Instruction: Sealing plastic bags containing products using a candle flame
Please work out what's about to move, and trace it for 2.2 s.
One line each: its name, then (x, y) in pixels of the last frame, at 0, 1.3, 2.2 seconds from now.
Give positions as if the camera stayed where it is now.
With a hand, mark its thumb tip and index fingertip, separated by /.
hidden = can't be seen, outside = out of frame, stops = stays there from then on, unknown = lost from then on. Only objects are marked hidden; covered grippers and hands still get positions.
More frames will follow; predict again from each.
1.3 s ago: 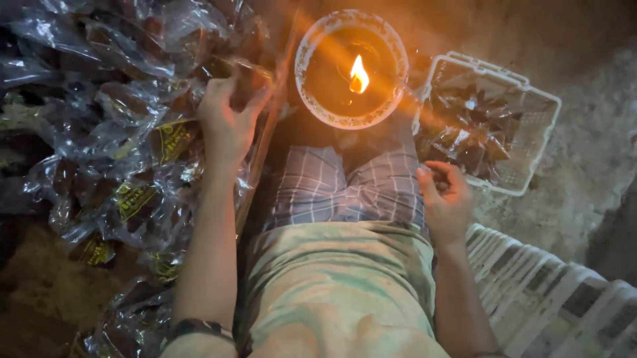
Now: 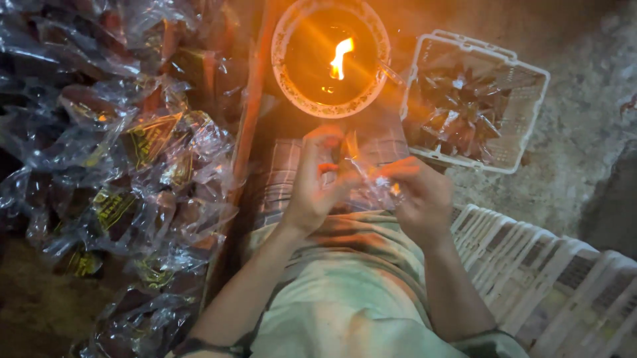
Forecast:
small clear plastic bag with brown product: (364, 179) (373, 169) (367, 178)
left hand: (367, 182)/(347, 139) (354, 156)/(350, 166) (371, 159)/(374, 137)
right hand: (387, 180)/(383, 178) (413, 161)/(420, 162) (395, 157)/(406, 153)

